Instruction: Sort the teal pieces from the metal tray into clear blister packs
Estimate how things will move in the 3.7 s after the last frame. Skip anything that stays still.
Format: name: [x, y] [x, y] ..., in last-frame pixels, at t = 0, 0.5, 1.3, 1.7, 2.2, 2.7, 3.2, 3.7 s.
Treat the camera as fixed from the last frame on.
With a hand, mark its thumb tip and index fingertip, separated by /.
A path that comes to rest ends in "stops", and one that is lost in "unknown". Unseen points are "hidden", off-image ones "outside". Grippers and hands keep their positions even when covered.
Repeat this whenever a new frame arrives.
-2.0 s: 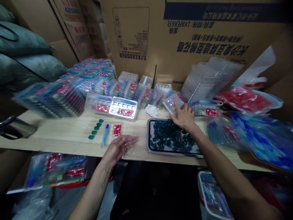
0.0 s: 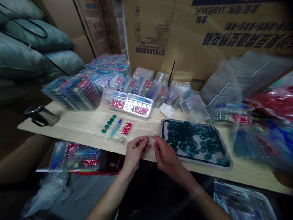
teal piece: hidden [148, 143] [153, 144] [154, 144] [154, 144] [154, 150] [156, 147] hidden
left hand: [149, 139]/[148, 137] [151, 144]/[150, 138] [157, 146]/[154, 142] [156, 144]/[154, 143] [154, 144]/[153, 144] [154, 151]/[153, 151] [156, 148]/[154, 145] [150, 129]/[153, 131]
right hand: [157, 148]/[152, 139] [152, 149]/[148, 141] [157, 147]/[156, 146] [158, 145]/[154, 144] [156, 144]/[155, 141] [158, 151]/[156, 150] [159, 148]/[156, 148] [172, 137]/[167, 135]

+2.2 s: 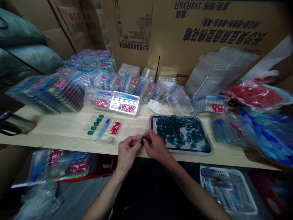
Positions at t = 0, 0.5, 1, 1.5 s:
left hand: [142, 141]/[141, 141] [142, 148]/[142, 148] [144, 145]/[143, 142] [139, 127]/[142, 128]
right hand: [145, 141]/[143, 138] [146, 147]/[145, 146] [148, 145]/[145, 144] [160, 132]/[155, 130]

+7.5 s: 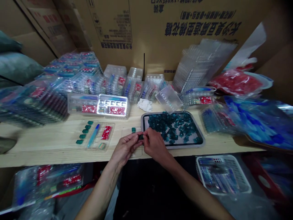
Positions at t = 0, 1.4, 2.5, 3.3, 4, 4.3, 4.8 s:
teal piece: [141, 137] [133, 130] stops
teal piece: hidden hidden hidden [149, 138] [148, 137] [145, 137] [142, 138]
left hand: [142, 138]/[142, 133] [133, 140]/[137, 139] [149, 132]/[149, 129] [150, 137]/[149, 133] [149, 135]/[146, 135] [147, 135]/[146, 137] [144, 137]/[143, 137]
right hand: [145, 137]/[143, 138] [161, 142]/[153, 137] [157, 136]/[152, 128] [151, 140]/[149, 138] [151, 137]/[148, 135] [147, 138]/[148, 139] [143, 141]/[144, 140]

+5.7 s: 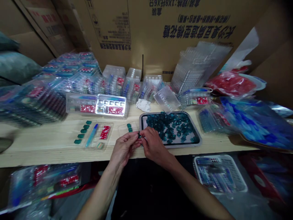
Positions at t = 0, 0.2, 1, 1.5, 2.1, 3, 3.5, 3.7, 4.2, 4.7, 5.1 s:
teal piece: [140, 135] [138, 135] [130, 134] stops
teal piece: hidden hidden [139, 135] [139, 140] [135, 138] [130, 136] [131, 139] [133, 138] [133, 139] hidden hidden
left hand: [140, 136]/[139, 134] [142, 137]/[139, 135] [139, 136]/[139, 139] [137, 138]/[138, 138] [127, 136]/[127, 132] [130, 135]/[130, 132] [131, 138]/[130, 135] [132, 138]/[134, 137] [134, 142]/[136, 139] [144, 135]/[143, 131] [140, 135]/[140, 133]
right hand: [143, 139]/[140, 138] [143, 140]/[141, 140] [141, 137]/[142, 138] [143, 142]/[143, 144] [153, 131]/[148, 129] [148, 146]/[138, 141] [144, 144]/[133, 139] [148, 141]/[138, 134] [157, 142]/[150, 137] [147, 137]/[143, 137] [144, 138]/[141, 135]

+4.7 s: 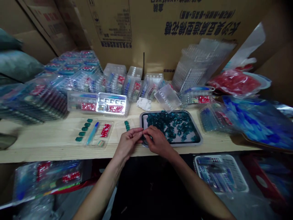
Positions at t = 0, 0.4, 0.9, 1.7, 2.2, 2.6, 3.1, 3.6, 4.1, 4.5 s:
clear blister insert: [125, 131] [125, 131] [125, 131] [125, 131] [125, 131] [125, 131] [125, 131] [127, 142] [121, 144] [103, 136]
blister tray with blue pen and red beads: [100, 133] [100, 133] [100, 133] [100, 133] [100, 133] [100, 133] [100, 133] [101, 139] [88, 147] [88, 147]
teal piece: [126, 123] [126, 123] [126, 123] [126, 123] [126, 123] [126, 123] [126, 123] [128, 131] [123, 130] [119, 130]
teal piece: [128, 127] [128, 127] [128, 127] [128, 127] [128, 127] [128, 127] [128, 127] [129, 136] [120, 133] [113, 130]
teal piece: [129, 130] [129, 130] [129, 130] [129, 130] [129, 130] [129, 130] [129, 130] [130, 141] [116, 135] [105, 130]
teal piece: hidden hidden hidden [129, 137] [129, 137] [129, 137] [129, 137] [131, 147] [112, 138] [97, 131]
teal piece: [143, 136] [140, 135] [139, 141] [127, 139] [129, 141] [130, 142] hidden hidden hidden [82, 133]
left hand: [143, 133]/[143, 130] [139, 133]/[139, 131] [139, 139]/[138, 136] [126, 138]/[126, 137] [127, 140]/[128, 138] [130, 143]/[132, 142] [128, 149]/[132, 141] [106, 148]/[105, 141] [122, 149]/[121, 134] [87, 138]/[82, 130]
right hand: [146, 136]/[142, 135] [143, 136]/[141, 133] [142, 137]/[140, 140] [136, 154]/[132, 152] [136, 157]/[132, 155] [135, 158]/[131, 155] [135, 155]/[130, 154] [133, 162]/[126, 152] [132, 144]/[118, 139] [121, 136]/[122, 124]

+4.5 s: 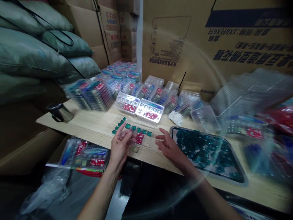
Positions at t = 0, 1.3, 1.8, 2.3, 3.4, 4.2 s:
clear blister insert: [139, 134] [137, 142] [102, 132] [92, 129] stops
blister tray with blue pen and red beads: [135, 142] [137, 144] [103, 133] [92, 130] stops
blister tray with blue pen and red beads: [150, 111] [150, 111] [150, 111] [146, 111] [141, 139] [144, 139]
clear blister insert: hidden hidden hidden hidden [138, 137] [167, 134]
left hand: [133, 132]/[126, 124] [141, 155]/[135, 144] [110, 141]/[99, 136] [116, 127]/[113, 124] [127, 139]/[126, 135] [125, 131]/[125, 129]
right hand: [157, 140]/[158, 129] [139, 137]/[137, 129] [153, 119]/[152, 102] [150, 119]/[148, 105] [142, 150]/[144, 134] [178, 126]/[161, 128]

